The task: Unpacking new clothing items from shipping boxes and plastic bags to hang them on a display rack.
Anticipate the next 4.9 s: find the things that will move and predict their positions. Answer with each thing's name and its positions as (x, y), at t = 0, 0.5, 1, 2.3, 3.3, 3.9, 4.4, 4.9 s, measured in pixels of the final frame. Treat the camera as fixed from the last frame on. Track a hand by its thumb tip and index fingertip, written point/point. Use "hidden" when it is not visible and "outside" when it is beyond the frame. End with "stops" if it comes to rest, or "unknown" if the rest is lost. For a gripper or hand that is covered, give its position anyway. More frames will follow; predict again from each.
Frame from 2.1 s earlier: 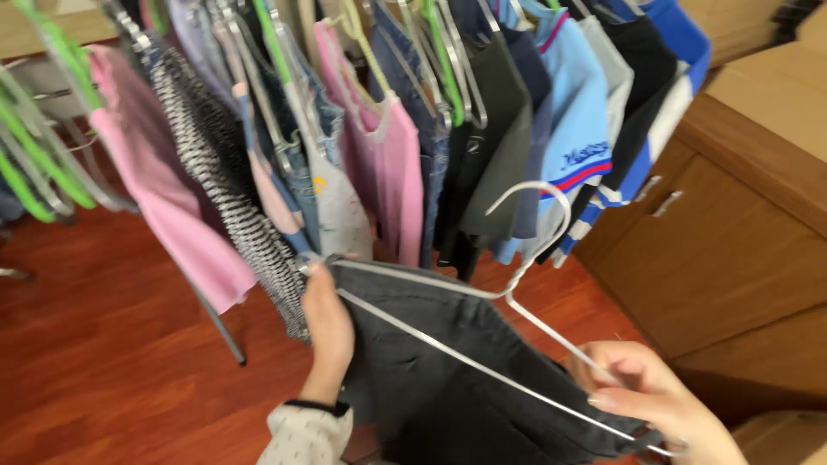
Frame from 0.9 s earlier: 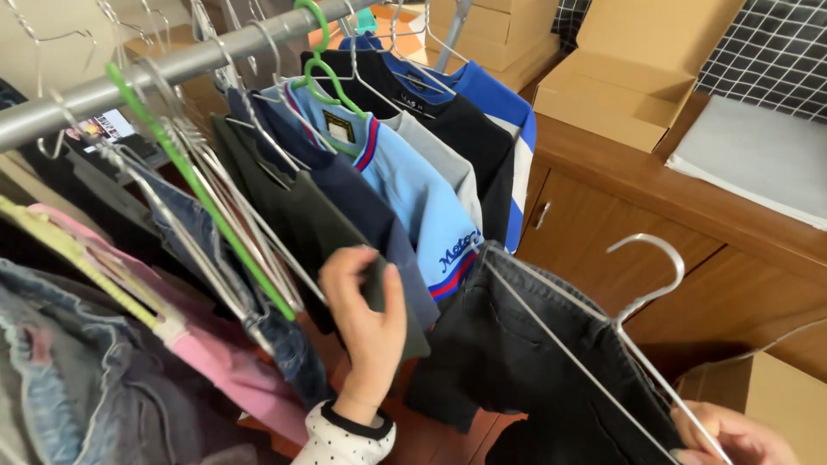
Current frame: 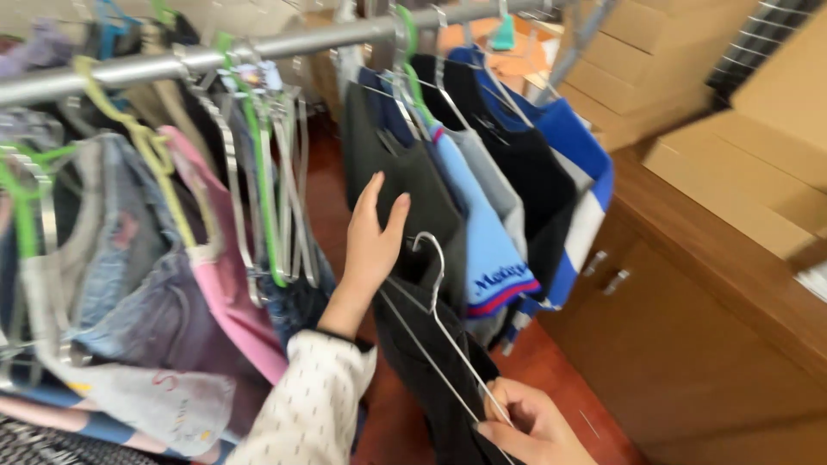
black denim shorts on a metal hanger: (433, 375) (351, 222) (331, 205) (384, 248) hidden hidden hidden hidden
dark green shirt on a hanger: (407, 194) (411, 257) (411, 257) (411, 257) hidden hidden hidden hidden
navy shirt on a hanger: (403, 123) (362, 100) (362, 100) (362, 100) hidden hidden hidden hidden
left hand: (404, 201)/(380, 176) (381, 261)/(374, 239) (371, 241)/(354, 221) (544, 283)/(542, 264) (688, 197)/(687, 193) (671, 155)/(670, 154) (696, 94)/(699, 90) (766, 56)/(765, 54)
right hand: (476, 425)/(508, 426) (360, 182)/(383, 189) (387, 164)/(397, 160) (722, 345)/(703, 339) outside outside outside (815, 222)/(816, 233)

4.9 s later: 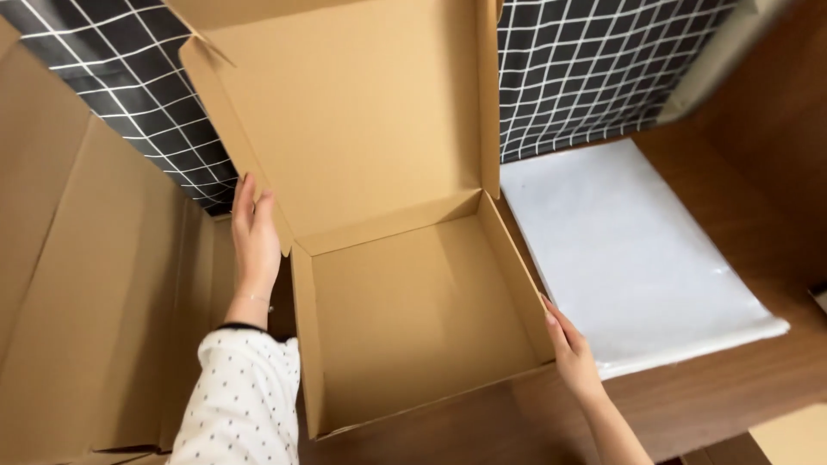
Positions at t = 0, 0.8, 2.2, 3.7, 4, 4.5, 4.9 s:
brown cardboard mailer box: (413, 310) (428, 325) (422, 306) (448, 390) (419, 303) (403, 290) (524, 268)
left hand: (265, 194)/(251, 174) (272, 411)/(300, 378) (195, 421)/(215, 350) outside/(188, 374) (293, 415)/(283, 385) (308, 398)/(308, 381) (386, 388)/(385, 341)
right hand: (549, 315)/(541, 299) (602, 292)/(571, 296) (679, 264)/(612, 208) (676, 373)/(640, 278) (583, 325)/(564, 309) (540, 320)/(528, 310) (716, 417)/(703, 374)

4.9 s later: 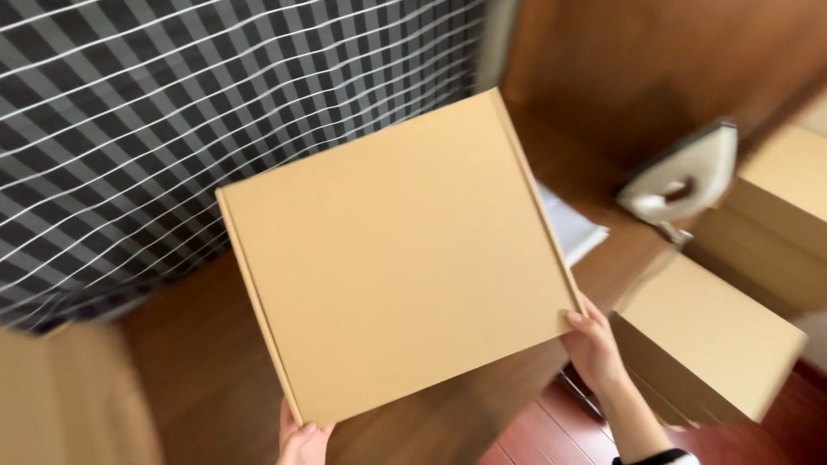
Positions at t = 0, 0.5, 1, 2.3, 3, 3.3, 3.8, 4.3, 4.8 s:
brown cardboard mailer box: (401, 258) (784, 280) outside outside stops
left hand: (313, 424)/(300, 380) (588, 372)/(578, 329) (732, 340)/(727, 322) (794, 179)/(741, 191) (756, 249)/(724, 243) (689, 331)/(651, 321) outside outside (400, 424)/(383, 410)
right hand: (569, 318)/(555, 289) outside outside outside outside outside (739, 281)/(738, 271) (626, 260)/(618, 251) (547, 218)/(538, 218)

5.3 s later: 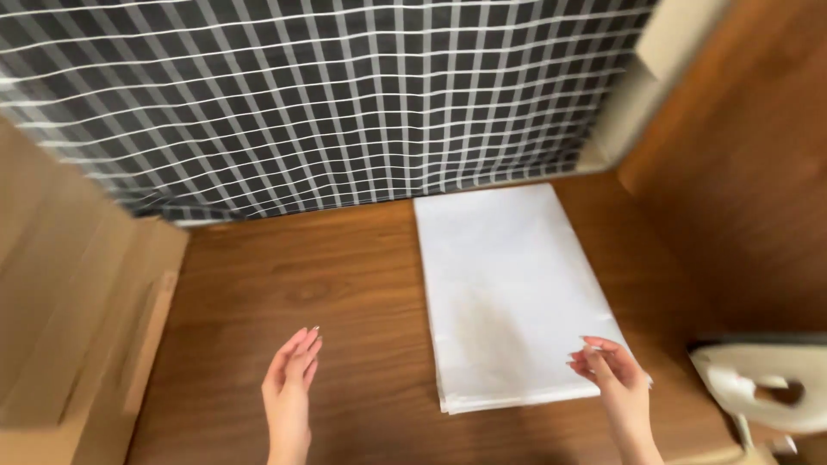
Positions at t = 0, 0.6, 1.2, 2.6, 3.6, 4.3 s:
brown cardboard mailer box: outside outside outside outside outside (535, 347)
left hand: (305, 351)/(308, 334) (557, 401)/(565, 399) outside outside outside (328, 364)/(335, 348)
right hand: (593, 350)/(583, 344) outside outside outside outside outside

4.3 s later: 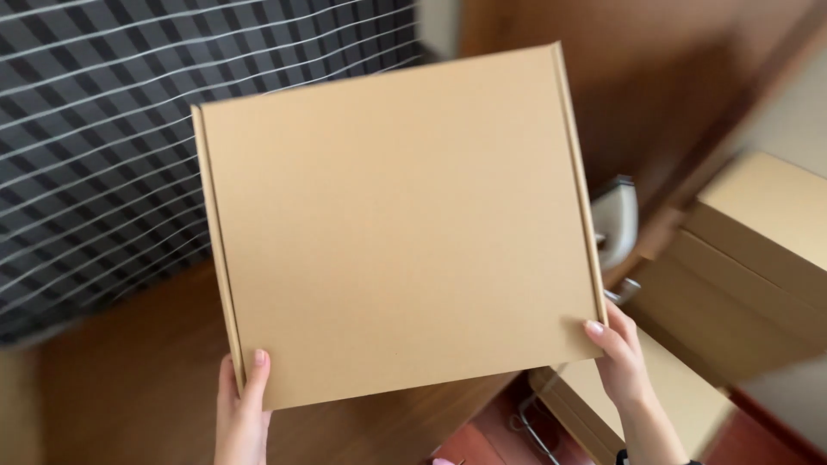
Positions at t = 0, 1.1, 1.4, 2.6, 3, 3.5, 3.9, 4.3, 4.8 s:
brown cardboard mailer box: (407, 232) (245, 373) (239, 353) (235, 363) (240, 378) stops
clear plastic zip bag: hidden hidden hidden (246, 379) (249, 368) (201, 342) (237, 353) (349, 306) (431, 240)
folded pinkish-brown garment: hidden hidden hidden (255, 376) (264, 364) (210, 337) (239, 341) (346, 285) (434, 238)
left hand: (260, 352)/(264, 344) outside outside (74, 289)/(78, 292) (236, 332)/(228, 340) (194, 363)/(207, 377) (180, 412)/(160, 383) (258, 323)/(278, 324) (360, 252)/(361, 257)
right hand: (587, 325)/(570, 301) (364, 328)/(362, 338) (350, 321)/(355, 331) (345, 327)/(349, 321) (348, 333)/(343, 318) (292, 339)/(270, 355) (304, 319)/(276, 337) (391, 261)/(355, 290) (483, 199)/(476, 226)

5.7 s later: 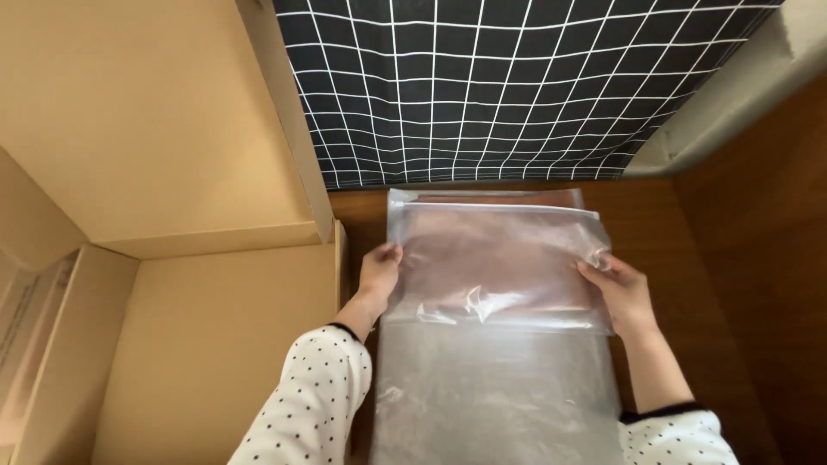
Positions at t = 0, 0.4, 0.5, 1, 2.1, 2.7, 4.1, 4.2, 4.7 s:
clear plastic zip bag: (498, 265) (509, 291) (500, 325) (485, 353) (486, 365) (491, 365) (506, 343) (505, 340) (495, 345)
folded pinkish-brown garment: (498, 256) (492, 255) (492, 255) (487, 265) (487, 265) (487, 265) (499, 258) (498, 254) (510, 288)
left hand: (397, 247)/(396, 245) (388, 292)/(397, 278) (384, 348)/(385, 328) outside outside outside outside (514, 398)/(504, 393) (472, 226)/(460, 203)
right hand: (579, 262)/(598, 253) (623, 316)/(625, 303) (638, 367)/(645, 346) outside/(505, 457) outside outside (501, 294)/(489, 296) (491, 294)/(486, 299) (489, 330)/(498, 324)

